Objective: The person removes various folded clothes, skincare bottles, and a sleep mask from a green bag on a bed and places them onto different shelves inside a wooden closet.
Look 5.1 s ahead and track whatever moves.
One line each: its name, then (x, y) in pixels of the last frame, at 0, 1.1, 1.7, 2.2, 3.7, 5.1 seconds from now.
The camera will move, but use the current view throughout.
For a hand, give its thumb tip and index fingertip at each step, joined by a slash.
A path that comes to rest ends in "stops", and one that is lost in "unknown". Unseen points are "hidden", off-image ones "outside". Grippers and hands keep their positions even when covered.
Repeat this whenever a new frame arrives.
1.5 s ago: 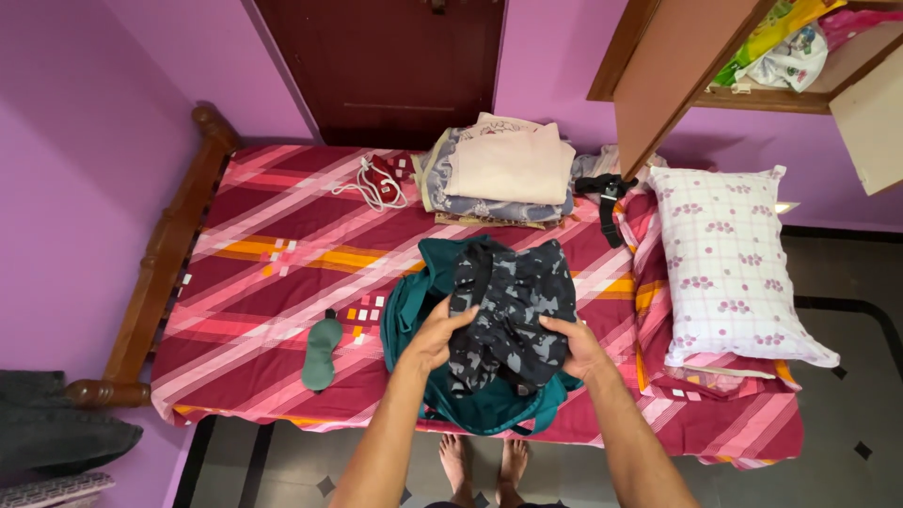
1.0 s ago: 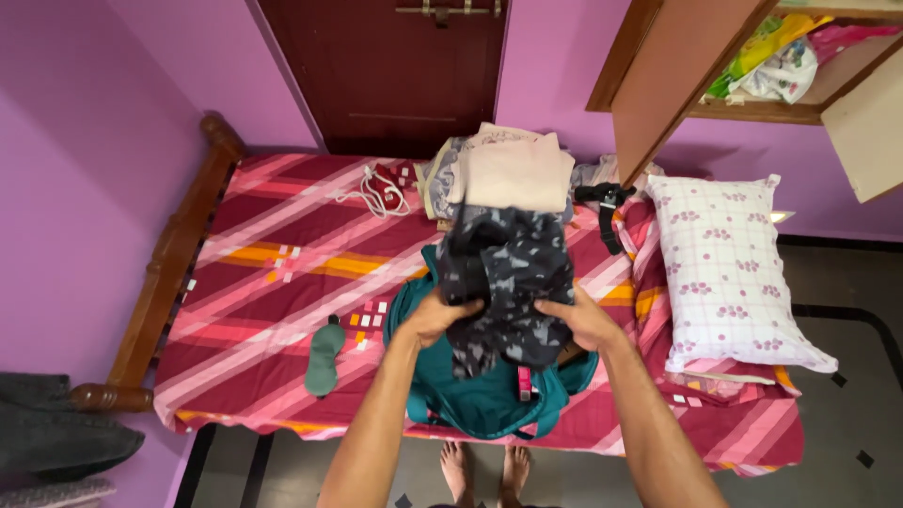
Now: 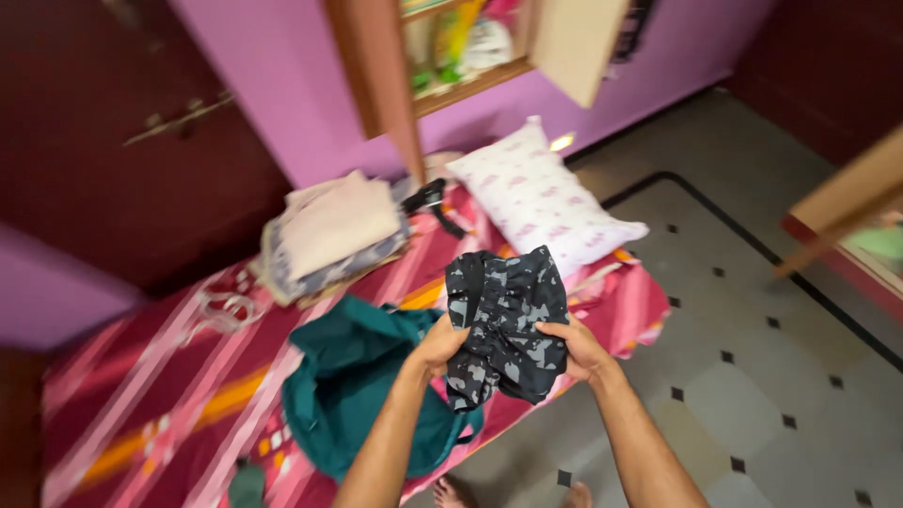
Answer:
black camouflage shorts: (505, 325) outside outside outside outside hidden
left hand: (485, 326)/(490, 308) outside outside outside outside outside
right hand: (539, 326)/(530, 310) outside outside outside outside outside

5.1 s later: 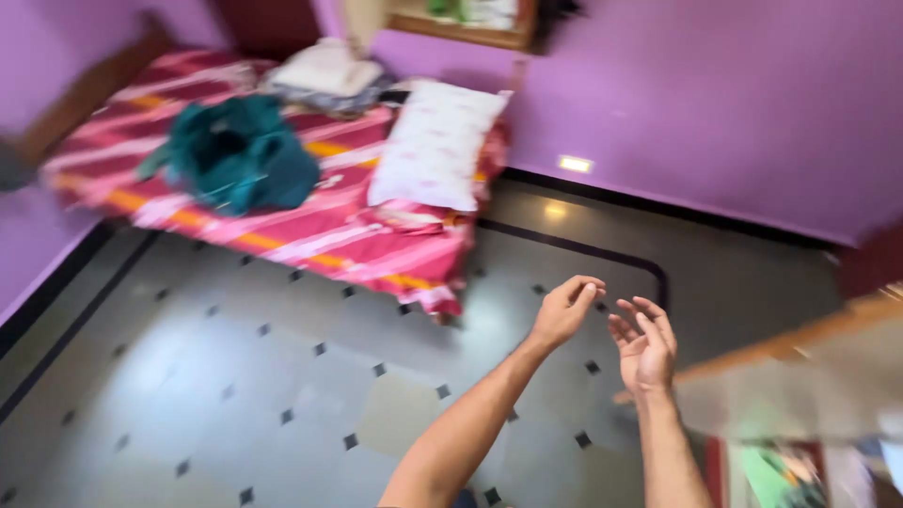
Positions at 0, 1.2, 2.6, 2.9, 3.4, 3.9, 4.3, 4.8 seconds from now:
pink and white Nizoral box: hidden (258, 178) (258, 178) (258, 178) (258, 178) (258, 178) (258, 178) (243, 193)
CeraVe pump bottle: hidden (280, 165) (280, 165) (280, 165) (280, 165) (280, 165) (279, 162) (256, 160)
left hand: (592, 286)/(600, 285) (165, 216)/(181, 216) (192, 151)/(198, 156) (206, 157)/(211, 163) (230, 172)/(233, 172) (238, 172)/(240, 170) (242, 175)/(243, 173) (246, 191)/(236, 188)
right hand: (641, 316)/(637, 301) (212, 200)/(207, 194) (199, 141)/(201, 140) (212, 154)/(213, 153) (233, 166)/(250, 162) (257, 156)/(274, 148) (258, 152)/(281, 143) (237, 151)/(256, 147)

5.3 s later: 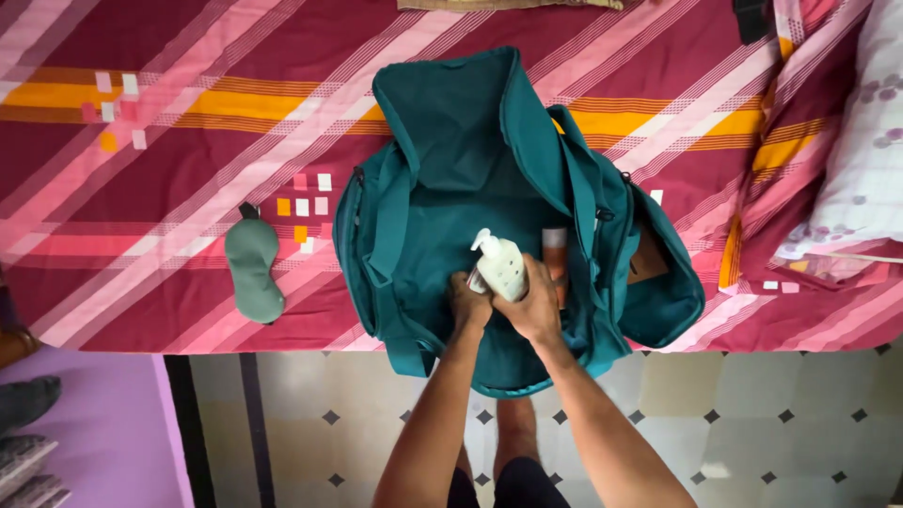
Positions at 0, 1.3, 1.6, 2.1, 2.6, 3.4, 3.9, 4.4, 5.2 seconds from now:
pink and white Nizoral box: (477, 282) (635, 351) outside outside outside outside hidden hidden hidden
CeraVe pump bottle: (501, 267) (735, 428) outside outside outside outside hidden hidden hidden
left hand: (495, 287)/(467, 276) (648, 369)/(637, 329) outside outside outside unknown
right hand: (498, 291)/(521, 252) (719, 477)/(792, 435) outside outside outside outside unknown

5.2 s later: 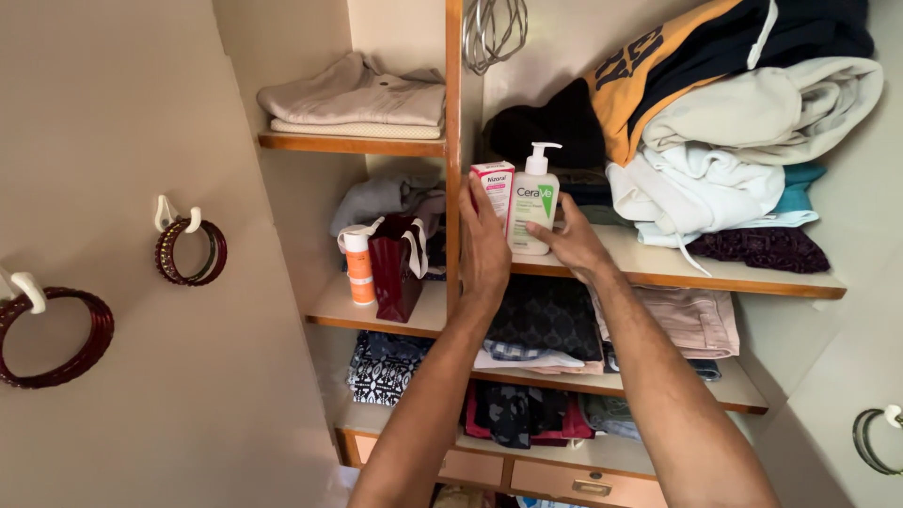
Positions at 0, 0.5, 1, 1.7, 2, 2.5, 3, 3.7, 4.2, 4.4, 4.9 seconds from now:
left hand: (491, 219)/(471, 174) (484, 242)/(486, 189) (483, 251)/(486, 206) outside unknown
right hand: (528, 226)/(540, 197) (523, 226)/(535, 197) (538, 227)/(563, 200) outside unknown

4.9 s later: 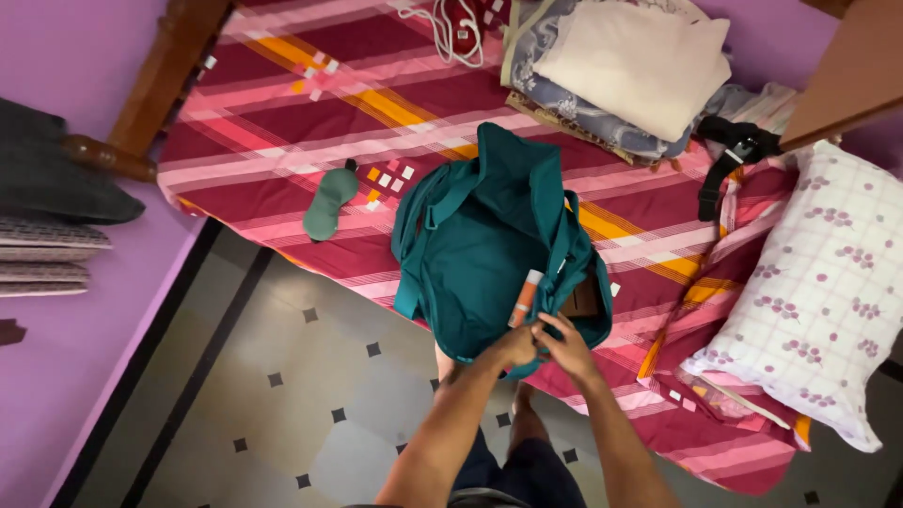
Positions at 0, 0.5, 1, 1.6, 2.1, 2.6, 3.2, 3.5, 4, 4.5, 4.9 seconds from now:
teal duffel bag: (497, 254) (493, 243) (488, 236) (492, 241) (492, 241) (492, 241) (492, 241) (492, 241) (492, 241) (492, 241) hidden
CeraVe pump bottle: hidden hidden (510, 245) (507, 252) (481, 254) (471, 268) (474, 274) (485, 266) (497, 271) (622, 387) outside
orange bottle with white cap: (525, 299) (525, 299) (525, 299) (525, 299) (515, 288) (499, 291) (502, 307) (515, 303) (536, 306) (632, 415) outside
left hand: (535, 338)/(543, 317) (514, 319)/(513, 314) (522, 278)/(521, 257) (499, 266)/(492, 247) (487, 267)/(490, 249) (477, 287)/(486, 250) (470, 283)/(471, 263) (487, 278)/(479, 256) (499, 284)/(499, 254) (616, 403)/(633, 378) outside
right hand: (536, 329)/(538, 317) (572, 341)/(581, 331) (538, 330)/(557, 319) (489, 297)/(496, 281) (494, 297)/(525, 286) (484, 298)/(508, 286) (487, 303)/(505, 294) (500, 305)/(520, 289) (514, 312)/(540, 287) (608, 408)/(638, 395) outside

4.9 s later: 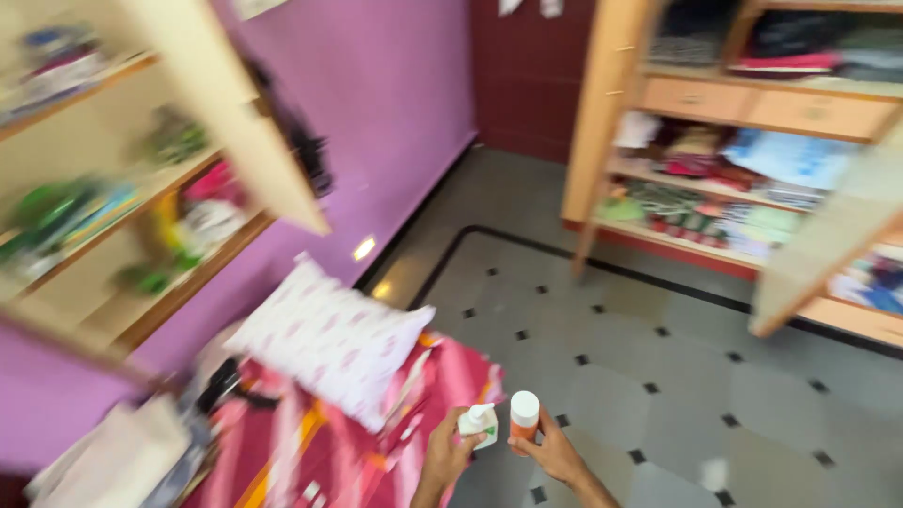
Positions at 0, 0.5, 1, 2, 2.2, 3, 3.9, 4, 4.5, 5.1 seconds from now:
CeraVe pump bottle: (478, 425) (625, 351) (703, 205) (815, 41) outside outside outside stops
orange bottle with white cap: (523, 422) (664, 379) (740, 242) (860, 76) (891, 13) outside outside outside outside outside
left hand: (485, 438)/(474, 416) (630, 358)/(629, 338) (710, 204)/(708, 187) (829, 24)/(822, 12) outside outside outside outside outside outside
right hand: (513, 443)/(526, 403) (649, 388)/(677, 365) (727, 251)/(747, 239) (840, 89)/(860, 74) (871, 31)/(892, 18) outside outside outside outside outside

